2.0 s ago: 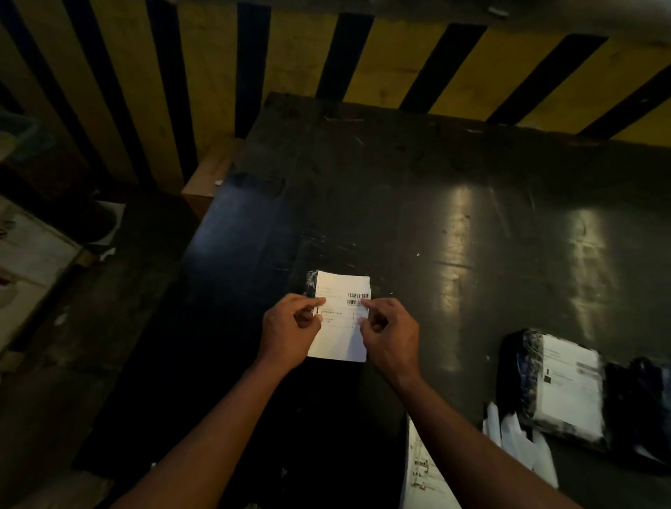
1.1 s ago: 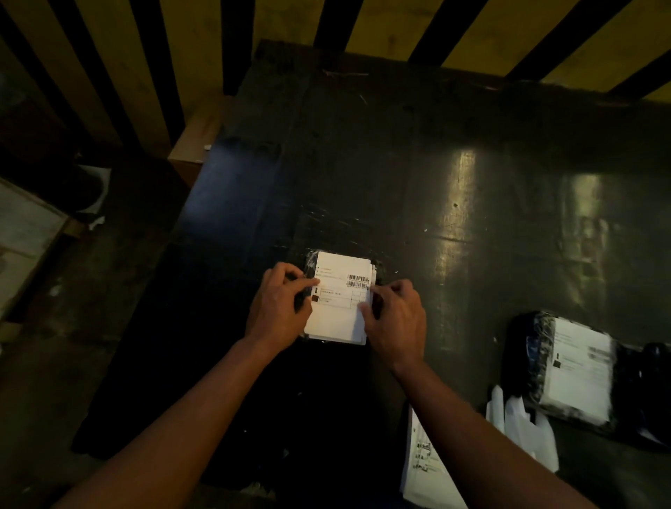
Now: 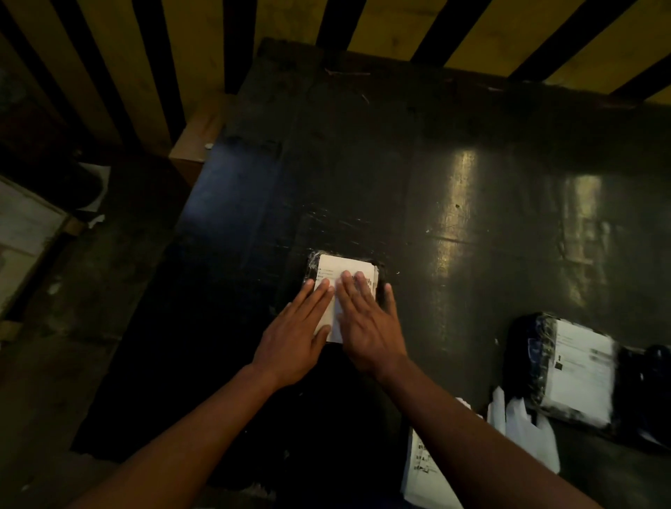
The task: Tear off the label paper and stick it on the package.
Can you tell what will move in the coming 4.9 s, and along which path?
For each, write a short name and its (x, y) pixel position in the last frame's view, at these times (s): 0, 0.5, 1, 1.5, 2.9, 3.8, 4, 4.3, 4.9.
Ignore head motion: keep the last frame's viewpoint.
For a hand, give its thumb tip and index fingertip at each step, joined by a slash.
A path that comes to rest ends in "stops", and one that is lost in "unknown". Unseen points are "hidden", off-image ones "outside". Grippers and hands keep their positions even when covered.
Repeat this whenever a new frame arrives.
left hand: (330, 322)/(329, 283) (329, 323)/(329, 286) (327, 323)/(329, 286) (346, 364)/(346, 318) (319, 329)/(322, 284) (338, 292)/(339, 252) (328, 294)/(324, 251) (333, 323)/(320, 266) (348, 317)/(330, 257)
right hand: (340, 312)/(341, 279) (339, 342)/(338, 307) (347, 363)/(342, 322) (361, 368)/(357, 320) (361, 371)/(357, 315) (358, 370)/(357, 315) (355, 356)/(355, 310) (352, 322)/(364, 282) (364, 314)/(374, 278)

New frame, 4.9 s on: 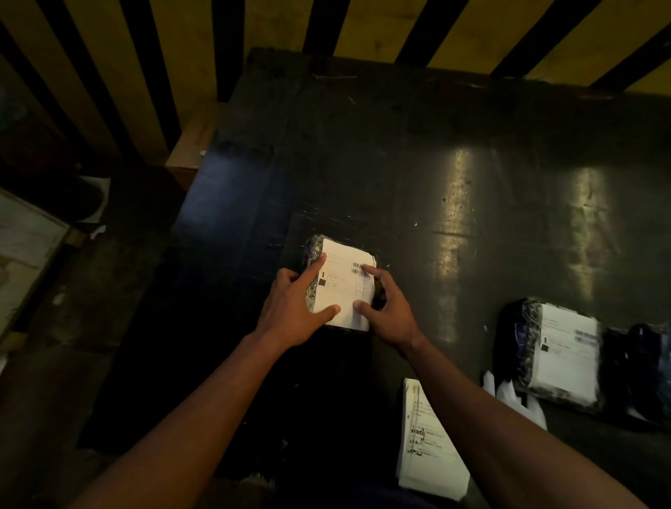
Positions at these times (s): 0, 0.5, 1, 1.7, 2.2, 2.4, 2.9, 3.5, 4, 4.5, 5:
black plastic-wrapped package: (341, 282) (372, 288) (525, 353) (632, 371) (624, 382) stops
white shipping label: (344, 283) (374, 289) (521, 350) (617, 363) stops
white shipping label: (433, 440) (433, 440) (433, 440) (433, 440) (433, 440) (433, 440) (438, 438) (464, 445) (497, 433) (525, 454) (528, 452)
left hand: (337, 307)/(318, 250) (360, 316)/(343, 255) (490, 377)/(481, 307) (553, 388)/(550, 331) (420, 445)/(416, 401) (416, 460)/(419, 416) (417, 457)/(417, 409) (416, 455)/(418, 404) (501, 435)/(493, 382) (524, 438)/(535, 406) (523, 439)/(544, 413)
right hand: (353, 303)/(361, 269) (389, 304)/(401, 266) (523, 361)/(543, 326) (600, 386)/(613, 348) (498, 453)/(497, 423) (465, 448)/(466, 424) (462, 432)/(461, 420) (490, 433)/(487, 423) (530, 431)/(530, 412) (594, 433)/(592, 421) (612, 423)/(606, 411)

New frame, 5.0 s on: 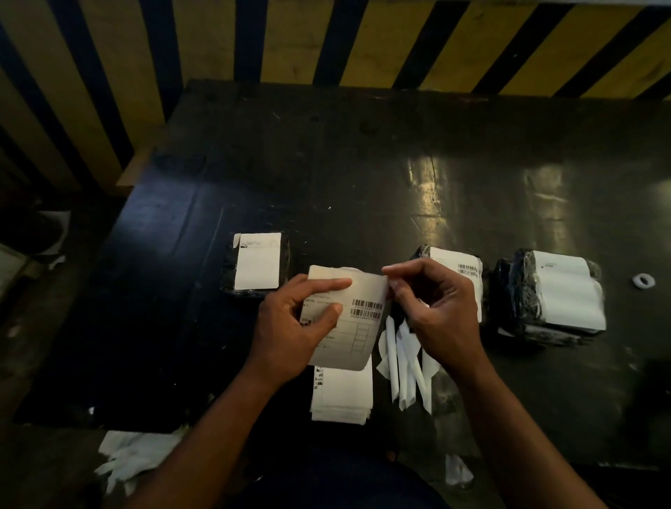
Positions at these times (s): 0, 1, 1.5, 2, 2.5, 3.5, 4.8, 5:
white shipping label: (345, 317) (344, 316) (341, 312) (341, 316) (346, 326) (375, 322) (328, 318) (319, 314)
left hand: (339, 307)/(344, 280) (338, 307)/(344, 283) (337, 301)/(343, 278) (338, 300)/(345, 278) (347, 305)/(355, 286) (359, 311)/(354, 282) (308, 318)/(303, 291) (291, 315)/(283, 289)
right hand: (394, 284)/(387, 275) (388, 295)/(388, 276) (386, 295)/(388, 277) (390, 293)/(386, 280) (388, 301)/(387, 285) (385, 307)/(389, 298) (407, 329)/(413, 301) (429, 333)/(437, 306)

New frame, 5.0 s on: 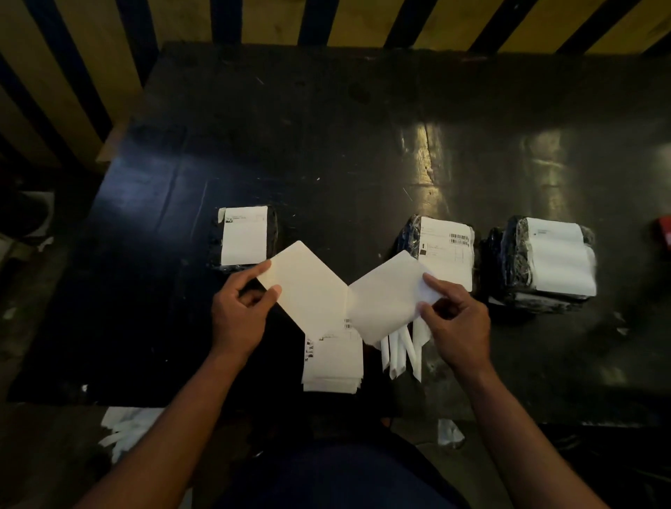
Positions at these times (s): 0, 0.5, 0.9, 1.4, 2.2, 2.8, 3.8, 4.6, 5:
white shipping label: (305, 288) (303, 305) (334, 331) (343, 320) (309, 289) (266, 266) (249, 238) stops
white label backing paper: (391, 296) (422, 325) (413, 329) (421, 326) hidden hidden hidden hidden hidden
left hand: (277, 289)/(267, 264) (293, 302)/(287, 275) (328, 322)/(327, 288) (336, 309)/(329, 272) (286, 297)/(271, 271) (239, 276)/(240, 255) (229, 245)/(228, 226) (226, 249)/(226, 227) (235, 254)/(231, 224)
right hand: (418, 304)/(426, 276) (420, 327)/(419, 301) (405, 344)/(404, 324) (367, 327)/(370, 308) (330, 280)/(337, 273) (279, 265)/(282, 248) (257, 234)/(262, 218) (263, 239)/(265, 225) (239, 241)/(242, 221)

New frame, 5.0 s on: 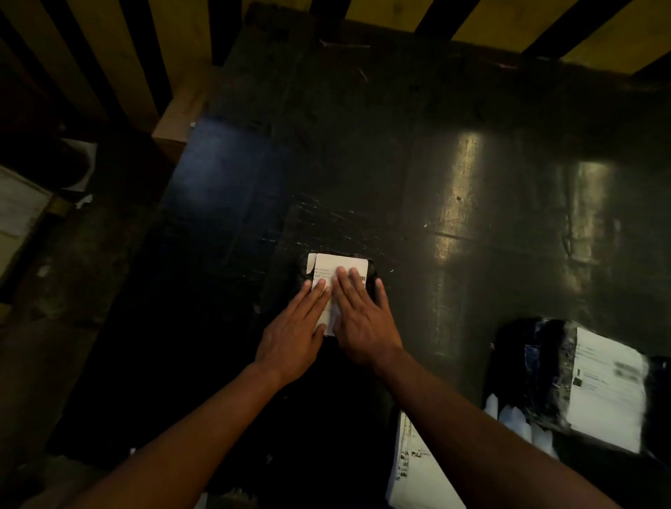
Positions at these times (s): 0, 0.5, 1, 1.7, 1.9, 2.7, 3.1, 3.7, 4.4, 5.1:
left hand: (324, 322)/(325, 282) (324, 320)/(325, 281) (324, 321)/(326, 281) (323, 321)/(325, 283) (324, 323)/(326, 283) (330, 362)/(333, 311) (323, 352)/(323, 308) (326, 328)/(329, 282) (350, 307)/(350, 265) (327, 322)/(319, 271)
right hand: (336, 313)/(336, 277) (341, 300)/(354, 260) (350, 317)/(351, 284) (338, 378)/(336, 326) (356, 389)/(353, 337) (346, 366)/(348, 313) (347, 363)/(345, 312) (348, 367)/(344, 313) (343, 365)/(344, 314) (339, 317)/(352, 276)

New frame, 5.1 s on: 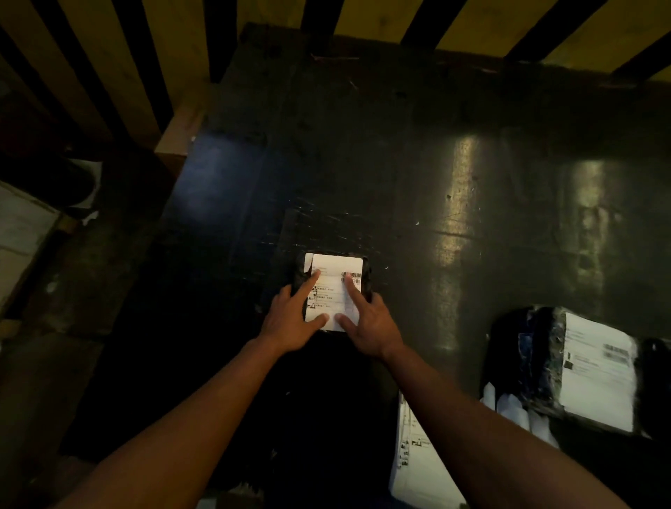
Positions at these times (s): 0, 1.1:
black plastic-wrapped package: (333, 293) (584, 363)
white shipping label: (334, 293) (587, 361)
left hand: (325, 318)/(316, 270) (567, 401)/(560, 328)
right hand: (336, 312)/(347, 273) (589, 380)/(615, 337)

